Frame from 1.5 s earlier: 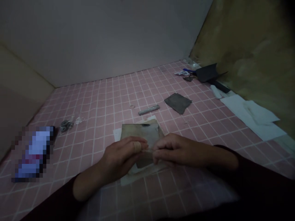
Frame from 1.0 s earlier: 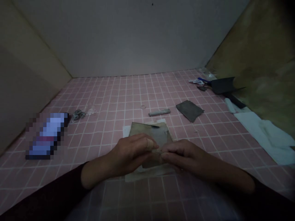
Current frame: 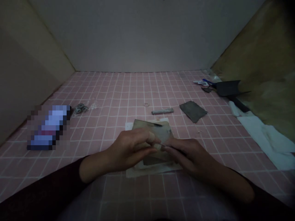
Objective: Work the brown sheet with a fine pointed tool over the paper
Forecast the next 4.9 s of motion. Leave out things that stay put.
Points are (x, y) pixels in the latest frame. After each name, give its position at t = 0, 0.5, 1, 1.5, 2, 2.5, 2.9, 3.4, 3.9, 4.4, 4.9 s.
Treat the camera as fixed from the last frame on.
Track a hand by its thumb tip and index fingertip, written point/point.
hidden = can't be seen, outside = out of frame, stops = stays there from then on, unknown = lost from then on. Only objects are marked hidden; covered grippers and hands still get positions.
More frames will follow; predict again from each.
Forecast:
small pale ring: (157, 146) (154, 142) (152, 140) (154, 144) (156, 147) (155, 146) (155, 145) (153, 143) (154, 144) stops
thin pointed tool: (163, 145) (160, 143) (160, 143) (159, 146) (160, 150) (161, 154) (160, 150) (159, 149) (162, 150) (163, 150) (162, 146)
left hand: (155, 149)/(158, 146) (153, 145)/(155, 141) (150, 143)/(153, 138) (151, 147)/(156, 143) (154, 149)/(158, 147) (156, 154)/(160, 152) (155, 148)/(157, 144) (151, 146)/(156, 141) (151, 148)/(158, 145) (153, 150)/(159, 149) (154, 148)/(156, 144)
right hand: (166, 150)/(168, 160) (167, 148)/(169, 156) (167, 149)/(172, 159) (167, 152)/(167, 161) (165, 154)/(169, 164) (164, 159)/(173, 171) (164, 152)/(168, 162) (164, 153)/(167, 165) (165, 157)/(171, 170) (166, 157)/(170, 169) (165, 150)/(173, 161)

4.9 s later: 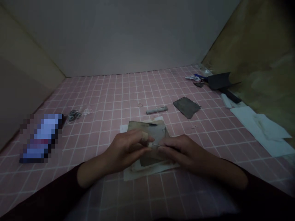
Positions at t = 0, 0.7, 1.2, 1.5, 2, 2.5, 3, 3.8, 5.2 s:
small pale ring: (151, 145) (148, 141) (147, 141) (145, 142) (147, 143) (146, 144) (145, 144) (142, 137) hidden
thin pointed tool: (157, 146) (155, 147) (153, 148) (153, 140) (153, 146) (151, 147) (152, 146) (150, 140) (152, 147)
left hand: (149, 149)/(151, 144) (149, 147)/(150, 141) (143, 148)/(148, 145) (144, 146)/(145, 142) (145, 147)/(149, 144) (143, 146)/(147, 142) (143, 145)/(146, 140) (141, 141)/(142, 136) (144, 146)/(148, 143)
right hand: (160, 149)/(168, 160) (169, 147)/(161, 150) (154, 150)/(168, 164) (158, 146)/(159, 153) (156, 149)/(162, 159) (154, 151)/(163, 163) (155, 151)/(164, 163) (159, 146)/(161, 154) (156, 151)/(167, 161)

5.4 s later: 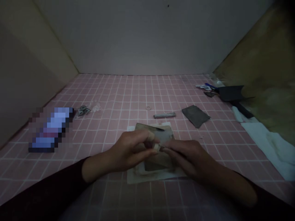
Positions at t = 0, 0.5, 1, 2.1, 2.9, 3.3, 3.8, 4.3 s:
small pale ring: (157, 147) (156, 146) (155, 142) (153, 146) (152, 142) (155, 145) (157, 150) hidden
thin pointed tool: (162, 147) (163, 146) (161, 144) (161, 151) (159, 148) (159, 149) (161, 154) (162, 155)
left hand: (156, 152)/(156, 146) (157, 151)/(157, 145) (155, 147)/(154, 142) (151, 149)/(155, 144) (151, 146)/(152, 141) (155, 150)/(155, 146) (155, 152)/(158, 151) (154, 151)/(158, 152)
right hand: (166, 151)/(168, 160) (168, 152)/(166, 158) (168, 150)/(165, 155) (166, 158)/(172, 171) (165, 153)/(168, 164) (166, 154)/(170, 164) (164, 157)/(170, 169) (163, 157)/(177, 173)

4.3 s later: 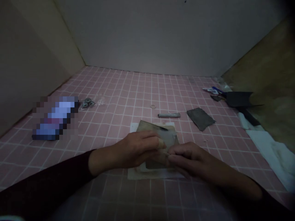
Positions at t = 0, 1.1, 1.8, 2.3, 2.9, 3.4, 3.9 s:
small pale ring: hidden (156, 140) (158, 147) (160, 146) (162, 145) (161, 147) (158, 142)
thin pointed tool: (165, 154) (165, 142) (166, 152) (166, 153) (166, 145) (165, 147) (163, 145)
left hand: (159, 149)/(162, 150) (155, 144)/(156, 138) (155, 149)/(161, 146) (157, 150)/(163, 148) (161, 151)/(161, 145) (160, 151)/(162, 146) (158, 146)/(159, 141)
right hand: (167, 156)/(180, 174) (173, 149)/(174, 158) (170, 159)/(178, 174) (170, 158)/(179, 173) (172, 152)/(169, 159) stops

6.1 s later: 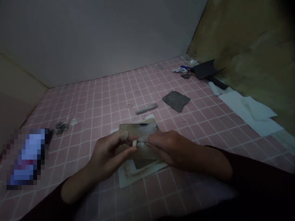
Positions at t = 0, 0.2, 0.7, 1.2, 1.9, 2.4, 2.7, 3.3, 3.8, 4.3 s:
small pale ring: (135, 144) (137, 148) (138, 148) (137, 144) (138, 146) stops
thin pointed tool: (142, 142) (144, 151) (145, 150) (147, 142) (146, 150) (147, 146) (147, 150) (146, 150) (147, 146) (146, 144)
left hand: (134, 148)/(135, 141) (134, 150)/(138, 144) (136, 152)/(139, 146) (136, 148)/(136, 144) (135, 149)/(138, 149) (138, 151)/(138, 149) (138, 152)/(140, 150) (138, 152)/(140, 150) (139, 152)/(140, 149) (137, 151)/(139, 146)
right hand: (151, 146)/(153, 154) (148, 156)/(159, 167) (149, 155)/(162, 166) (156, 147)/(152, 151) (147, 153)/(163, 164) (150, 149)/(154, 156) (148, 151)/(157, 160) (147, 152)/(161, 162) (149, 150)/(155, 157) (148, 149)/(154, 157)

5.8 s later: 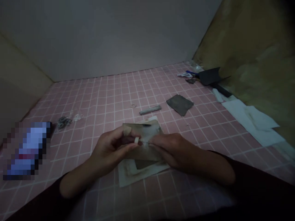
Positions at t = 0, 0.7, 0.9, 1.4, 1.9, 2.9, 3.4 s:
small pale ring: (136, 141) (136, 141) (136, 141) (137, 141) hidden hidden (141, 147)
thin pointed tool: (146, 143) (145, 144) (145, 141) (145, 144) (148, 149) (149, 150) (148, 147)
left hand: (137, 145)/(139, 139) (135, 146)/(139, 140) (136, 144)/(137, 139) (136, 145)/(138, 138) (138, 148)/(143, 144) (139, 150)/(143, 147) (140, 150)/(143, 147)
right hand: (154, 148)/(159, 157) (153, 149)/(157, 159) (156, 148)/(153, 154) (152, 149)/(158, 159) (152, 153)/(164, 162) (150, 152)/(159, 163) (151, 150)/(161, 160)

